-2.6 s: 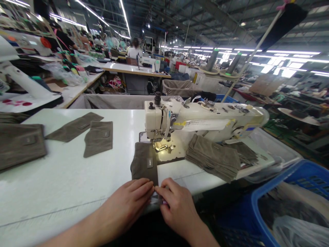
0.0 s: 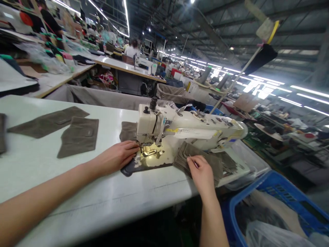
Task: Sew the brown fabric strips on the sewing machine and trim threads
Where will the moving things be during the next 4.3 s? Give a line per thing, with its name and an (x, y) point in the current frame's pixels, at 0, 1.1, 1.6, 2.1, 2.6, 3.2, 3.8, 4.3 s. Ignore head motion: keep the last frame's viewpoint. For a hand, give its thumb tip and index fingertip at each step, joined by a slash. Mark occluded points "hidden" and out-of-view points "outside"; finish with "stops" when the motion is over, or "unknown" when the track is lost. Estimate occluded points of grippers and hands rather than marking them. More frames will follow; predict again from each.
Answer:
brown fabric strip with label: (129, 134) (105, 138) stops
brown fabric strip with label: (196, 157) (142, 185) (139, 185) (132, 185) (131, 181) (131, 180) (132, 170) (132, 166)
purple thread snips: (196, 164) (151, 203) (168, 196) (156, 210) (150, 209) (146, 206) (148, 217) (147, 206)
left hand: (137, 154)/(143, 152) (144, 172)/(147, 171) (139, 153)/(138, 157) (138, 152)/(137, 156) (138, 150)/(136, 154) (138, 149)/(135, 154) (134, 195)/(141, 195) (129, 205)/(141, 198)
right hand: (190, 158)/(187, 161) (148, 192)/(147, 181) (160, 193)/(156, 189) (154, 208)/(146, 207) (153, 208)/(143, 204) (150, 208)/(142, 205) (150, 215)/(140, 200) (150, 206)/(140, 194)

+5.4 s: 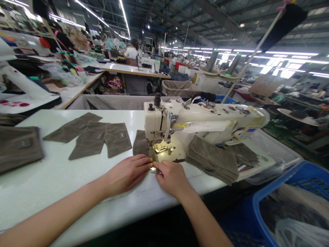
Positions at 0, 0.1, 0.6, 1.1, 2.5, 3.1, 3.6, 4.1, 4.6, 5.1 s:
brown fabric strip with label: (142, 145) (142, 144) (140, 138) (140, 135) (122, 154) (134, 177) (132, 173) (131, 173) (134, 173) (136, 177)
purple thread snips: (156, 172) (156, 170) (163, 172) (164, 172) (165, 174) (156, 184) (160, 175) (162, 175) (166, 179) (155, 167)
left hand: (147, 173)/(156, 169) (147, 170)/(155, 167) (147, 161)/(154, 158) (147, 154)/(153, 152) (124, 177)/(130, 174) (139, 154)/(140, 152) (135, 144)/(134, 145) (131, 141)/(129, 146) (134, 142)/(132, 146) (137, 143)/(135, 147)
right hand: (158, 171)/(153, 165) (159, 170)/(153, 164) (165, 173)/(158, 166) (166, 173)/(159, 167) (166, 174)/(159, 168) (147, 183)/(151, 185) (150, 175)/(154, 182) (152, 175)/(158, 184) (155, 175)/(157, 180) (146, 166)/(147, 174)

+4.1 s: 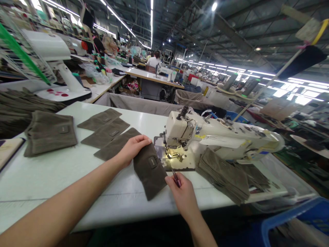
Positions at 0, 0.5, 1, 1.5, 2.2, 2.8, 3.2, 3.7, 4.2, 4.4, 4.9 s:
brown fabric strip with label: (150, 170) (152, 171) (154, 174) (151, 171) (157, 168) (162, 188) (158, 202) (152, 195) (166, 212) (167, 210) (181, 204)
purple thread snips: (176, 178) (180, 183) (171, 169) (173, 181) (187, 178) (187, 188) (184, 194) (192, 191) (188, 196) (197, 195) (217, 188)
left hand: (154, 141)/(150, 145) (158, 143)/(153, 146) (160, 144)/(155, 147) (156, 141)/(151, 143) (156, 142)/(152, 143) (160, 177)/(162, 174) (159, 181)/(157, 178) (146, 171)/(142, 174) (173, 190)/(176, 193) (168, 186)/(169, 192) (158, 190)/(156, 196)
right hand: (167, 176)/(172, 186) (170, 176)/(171, 182) (163, 167)/(163, 174) (166, 181)/(166, 187) (178, 176)/(177, 181) (174, 182)/(171, 177) (172, 188)/(170, 194) (180, 189)/(179, 192) (177, 190)/(175, 195) (187, 185)/(184, 194) (202, 182)/(199, 186)

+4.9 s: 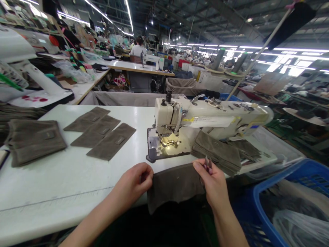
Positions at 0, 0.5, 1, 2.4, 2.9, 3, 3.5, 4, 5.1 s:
brown fabric strip with label: (175, 185) (169, 187) (163, 187) (160, 191) (160, 190) (159, 188) (154, 189) stops
purple thread snips: (208, 165) (202, 164) (179, 176) (179, 172) (178, 171) (177, 170) (163, 176) stops
left hand: (152, 177)/(151, 182) (154, 168)/(150, 176) (159, 175)/(160, 176) (156, 170)/(154, 175) (157, 172)/(156, 176) (157, 171)/(156, 176) (155, 169)/(158, 174) (155, 169)/(158, 171) (157, 171)/(159, 171)
right hand: (193, 163)/(191, 167) (190, 163)/(191, 169) (170, 171)/(167, 166) (169, 168)/(172, 177) (169, 167)/(170, 173) (170, 167)/(169, 165) (162, 177)/(158, 165) (164, 176)/(160, 165) (165, 176)/(161, 166)

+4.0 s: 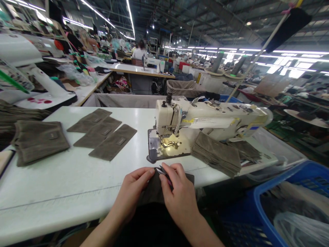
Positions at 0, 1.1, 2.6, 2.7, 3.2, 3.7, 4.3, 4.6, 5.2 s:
brown fabric strip with label: (155, 189) (156, 188) (154, 183) (155, 183) (160, 180) (160, 180) (159, 180) (159, 182) (159, 183)
left hand: (156, 169)/(159, 172) (158, 171)/(160, 171) (153, 167)/(152, 169) (154, 168)/(152, 170) (157, 169)/(155, 173) (159, 170)/(158, 175) (157, 169)/(155, 173) (158, 171)/(157, 175) (161, 171)/(161, 167)
right hand: (165, 176)/(161, 166) (166, 176)/(162, 166) (168, 176)/(165, 165) (168, 176)/(165, 165) (170, 175)/(165, 165) (170, 175)/(166, 163) (169, 176)/(165, 164) (170, 174)/(167, 162) (168, 176)/(165, 165)

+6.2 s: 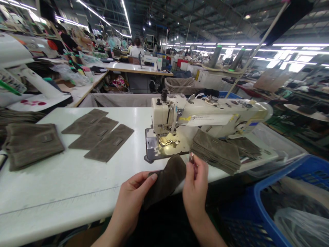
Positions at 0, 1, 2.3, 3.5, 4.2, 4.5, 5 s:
brown fabric strip with label: (164, 180) (161, 191) (165, 180) (155, 185) stops
purple thread snips: (192, 160) (180, 170) (203, 162) (160, 178) (161, 178) (163, 177) (161, 179)
left hand: (159, 176)/(159, 177) (160, 179)/(159, 181) (145, 167)/(145, 174) (153, 172)/(154, 176) stops
right hand: (188, 167)/(188, 157) (171, 172)/(174, 181) (191, 159)/(192, 165) (158, 176)/(154, 166) (158, 177)/(155, 167) (160, 175)/(157, 165) (159, 178)/(155, 167)

